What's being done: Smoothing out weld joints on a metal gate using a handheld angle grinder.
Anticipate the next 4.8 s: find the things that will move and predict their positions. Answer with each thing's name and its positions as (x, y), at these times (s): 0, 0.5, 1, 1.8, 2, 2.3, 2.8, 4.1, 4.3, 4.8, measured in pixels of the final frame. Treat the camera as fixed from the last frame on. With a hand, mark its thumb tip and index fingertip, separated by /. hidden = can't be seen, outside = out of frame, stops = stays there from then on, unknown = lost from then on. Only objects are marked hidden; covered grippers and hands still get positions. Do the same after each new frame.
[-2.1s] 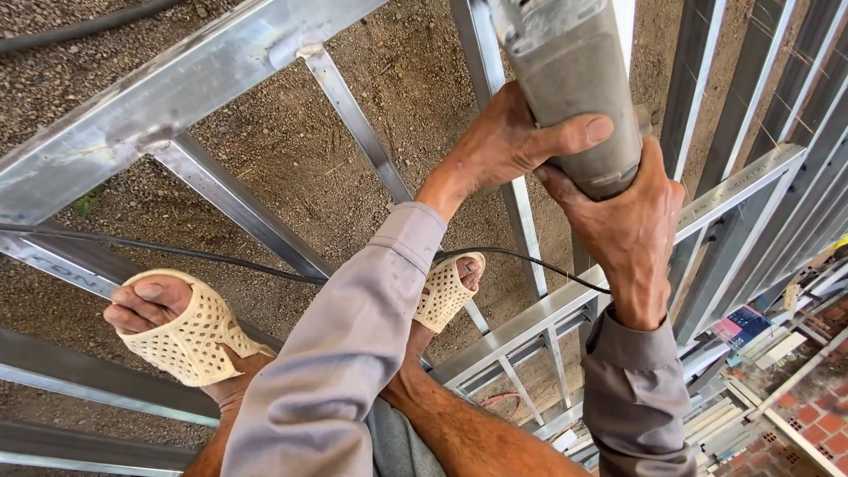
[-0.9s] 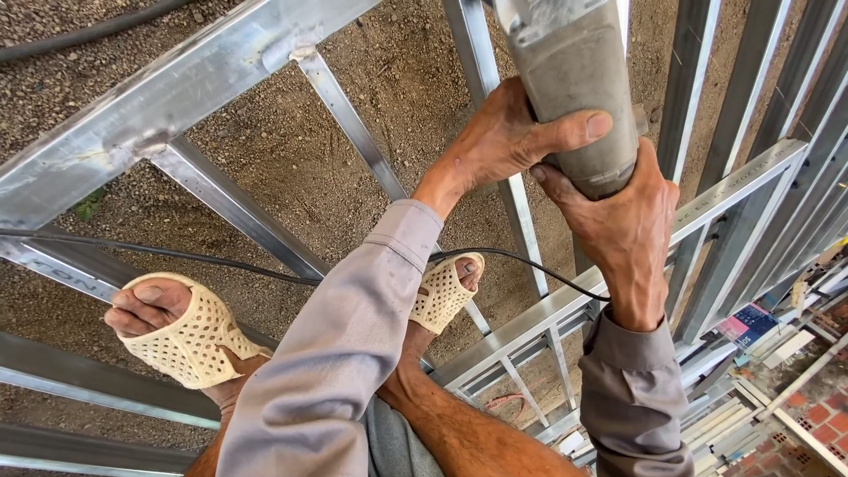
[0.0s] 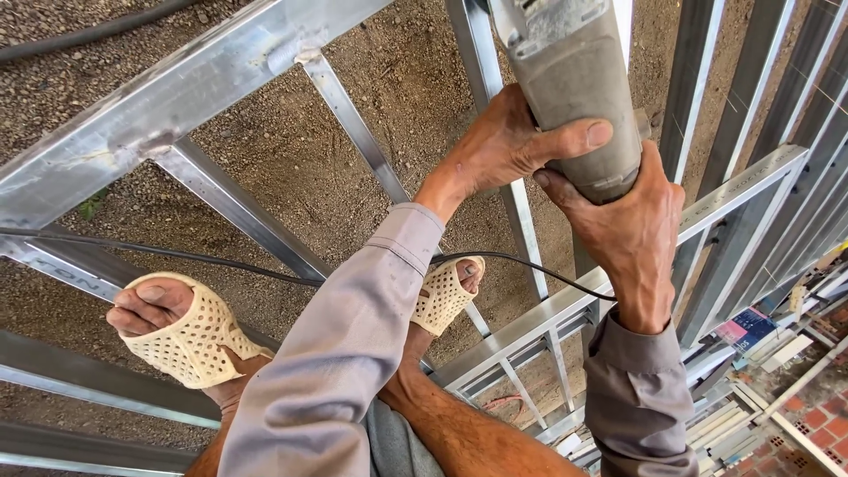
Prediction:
grey corded angle grinder: (570, 73) (568, 66) (575, 63) (468, 120) (441, 144) (446, 168) (445, 148) outside (795, 157) (731, 104)
left hand: (600, 134)/(601, 108) (599, 128)/(602, 99) (600, 130)/(602, 96) (512, 229)/(498, 155) (494, 238)/(477, 168) (490, 256)/(469, 194) (479, 255)/(459, 201) unknown
right hand: (543, 175)/(613, 163) (543, 172)/(616, 147) (542, 171)/(613, 143) (459, 245)/(514, 213) (452, 255)/(513, 218) (447, 276)/(499, 249) (442, 269)/(492, 249) outside (765, 348)/outside (672, 224)/(693, 212)

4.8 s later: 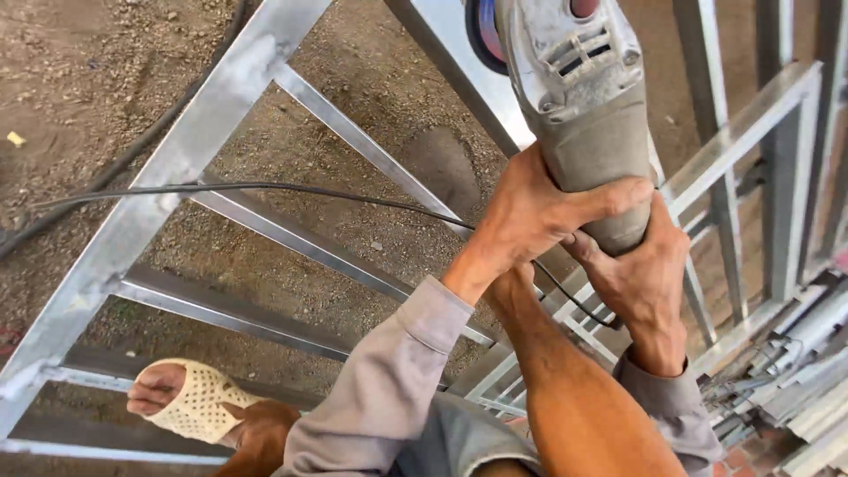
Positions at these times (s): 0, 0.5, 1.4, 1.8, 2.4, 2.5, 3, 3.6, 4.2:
grey corded angle grinder: (583, 103) outside outside outside outside outside outside outside outside
left hand: (638, 189)/(611, 152) outside/(572, 3) (583, 23)/(532, 20) (573, 41)/(544, 8) (569, 39)/(540, 10) (567, 40)/(540, 12) stops
right hand: (570, 230)/(620, 200) (537, 103)/(597, 60) (526, 106)/(580, 74) (515, 106)/(578, 70) (522, 109)/(582, 67) (519, 110)/(582, 69) (519, 114)/(583, 64) stops

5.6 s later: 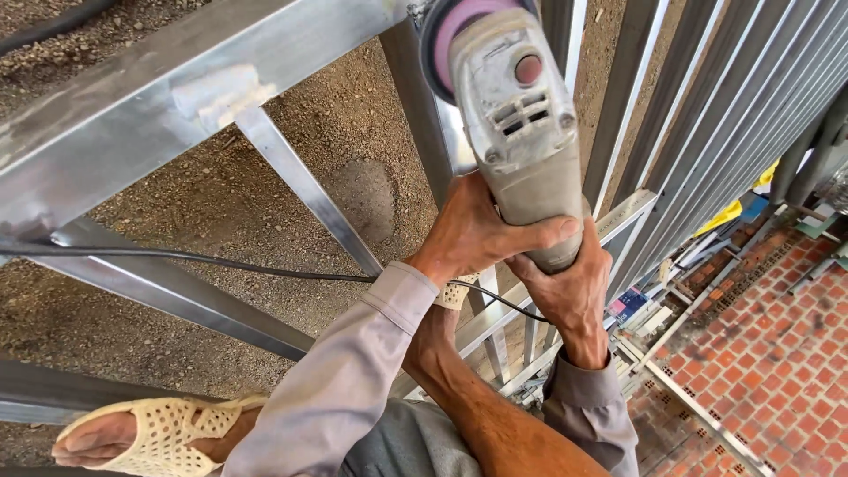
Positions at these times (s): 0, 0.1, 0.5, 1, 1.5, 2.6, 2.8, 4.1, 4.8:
grey corded angle grinder: (525, 136) (542, 122) (534, 114) (543, 103) (545, 100) (544, 106) (545, 102) (538, 105) (524, 105)
left hand: (561, 238)/(534, 166) (566, 231)/(541, 163) (565, 226)/(540, 156) (570, 208)/(547, 141) (570, 206)/(550, 142) (569, 213)/(552, 143) (569, 216)/(551, 145) (567, 216)/(551, 139) (559, 219)/(541, 132)
right hand: (498, 244)/(551, 222) (502, 243)/(551, 226) (503, 233)/(555, 211) (502, 217)/(561, 200) (500, 214)/(560, 196) (503, 219)/(566, 201) (500, 221)/(562, 203) (497, 215)/(569, 190) (495, 224)/(564, 195)

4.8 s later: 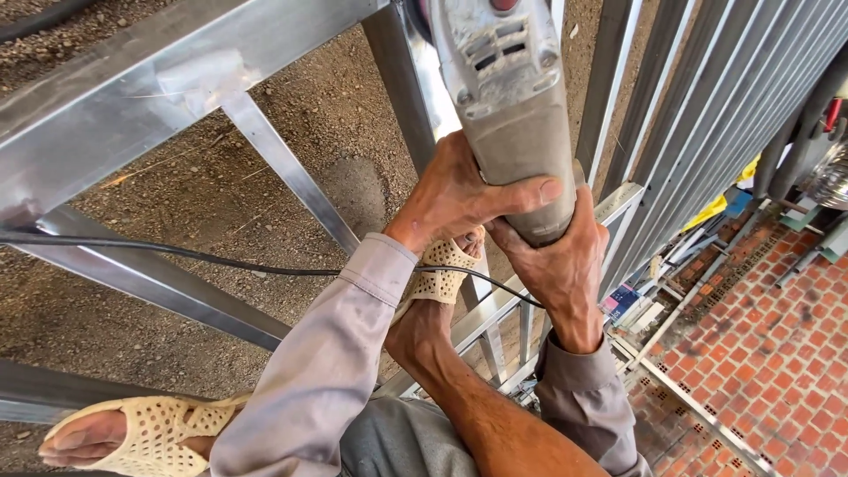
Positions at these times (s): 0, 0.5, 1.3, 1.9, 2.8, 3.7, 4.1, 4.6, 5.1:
grey corded angle grinder: (511, 101) (513, 100) (507, 101) (512, 102) (516, 96) (528, 90) (527, 90) (545, 85) (539, 84)
left hand: (547, 209)/(529, 127) (550, 208)/(533, 130) (545, 209)/(530, 130) (546, 208)/(533, 133) (552, 203)/(542, 133) (558, 207)/(548, 140) (563, 195)/(549, 132) (568, 190)/(554, 130) (570, 188)/(560, 131)
right hand: (486, 218)/(553, 190) (484, 215)/(555, 185) (483, 219)/(561, 173) (491, 216)/(565, 181) (488, 214)/(565, 179) (499, 211)/(571, 182) (500, 206)/(568, 182) (501, 203)/(569, 180) (504, 207)/(576, 182)

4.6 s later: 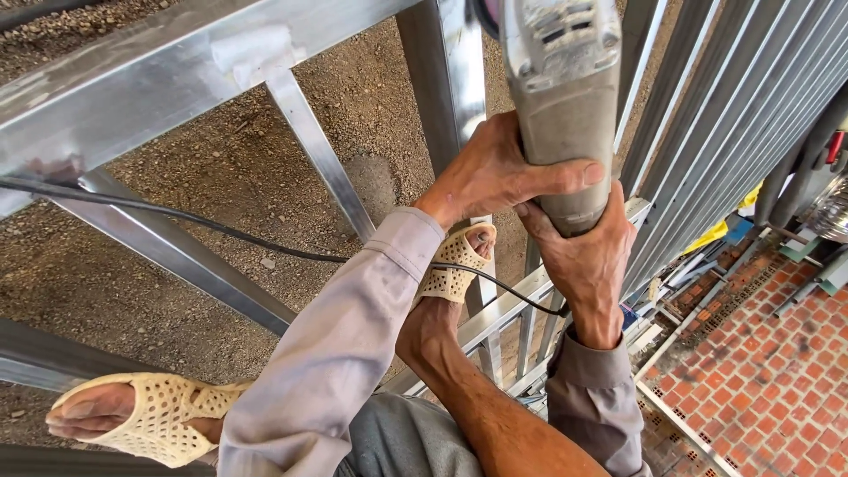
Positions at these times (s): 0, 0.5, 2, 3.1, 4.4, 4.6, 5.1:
grey corded angle grinder: (564, 89) (559, 88) (553, 93) (557, 91) (543, 93) (550, 91) (570, 136)
left hand: (585, 188)/(570, 133) (587, 187)/(577, 134) (581, 191)/(568, 134) (583, 193)/(569, 132) (568, 203)/(557, 135) (577, 199)/(561, 133) (580, 239)/(560, 183)
right hand: (516, 202)/(581, 184) (518, 207)/(588, 186) (516, 205)/(585, 180) (515, 205)/(585, 188) (510, 212)/(578, 189) (510, 209)/(576, 188) (511, 249)/(558, 244)

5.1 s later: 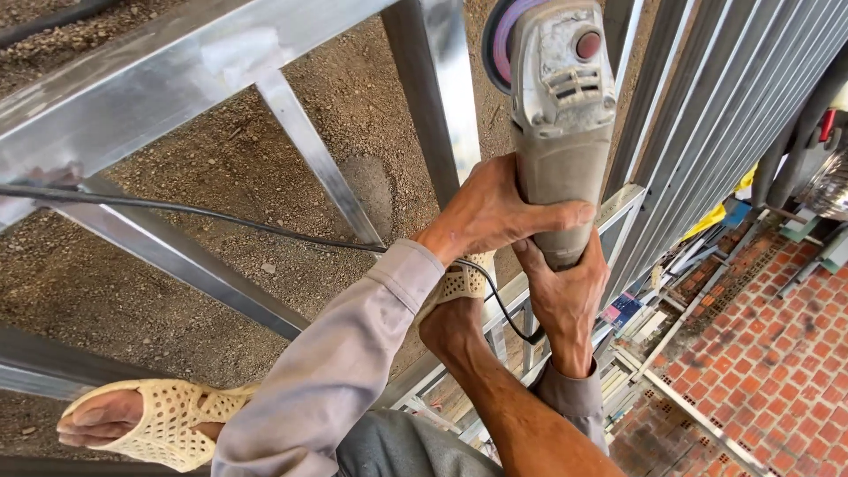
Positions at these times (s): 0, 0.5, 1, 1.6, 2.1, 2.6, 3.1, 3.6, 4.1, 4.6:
grey corded angle grinder: (563, 121) (582, 129) (680, 35) (651, 30) (649, 42) (649, 34) (645, 37) (639, 38) (640, 39) (625, 42)
left hand: (578, 221)/(557, 169) (615, 218)/(577, 167) (737, 92)/(681, 46) (736, 61)/(650, 44) (742, 69)/(661, 59) (725, 76)/(645, 75) (716, 80)/(633, 80) (712, 83)/(635, 74) (709, 82)/(645, 65) (696, 90)/(635, 69)
right hand: (511, 237)/(557, 230) (532, 231)/(561, 225) (629, 123)/(644, 113) (610, 106)/(641, 94) (617, 121)/(658, 81) (611, 122)/(630, 117) (611, 127)/(627, 114) (601, 124)/(621, 112) (589, 125)/(625, 118) (583, 135)/(622, 115)

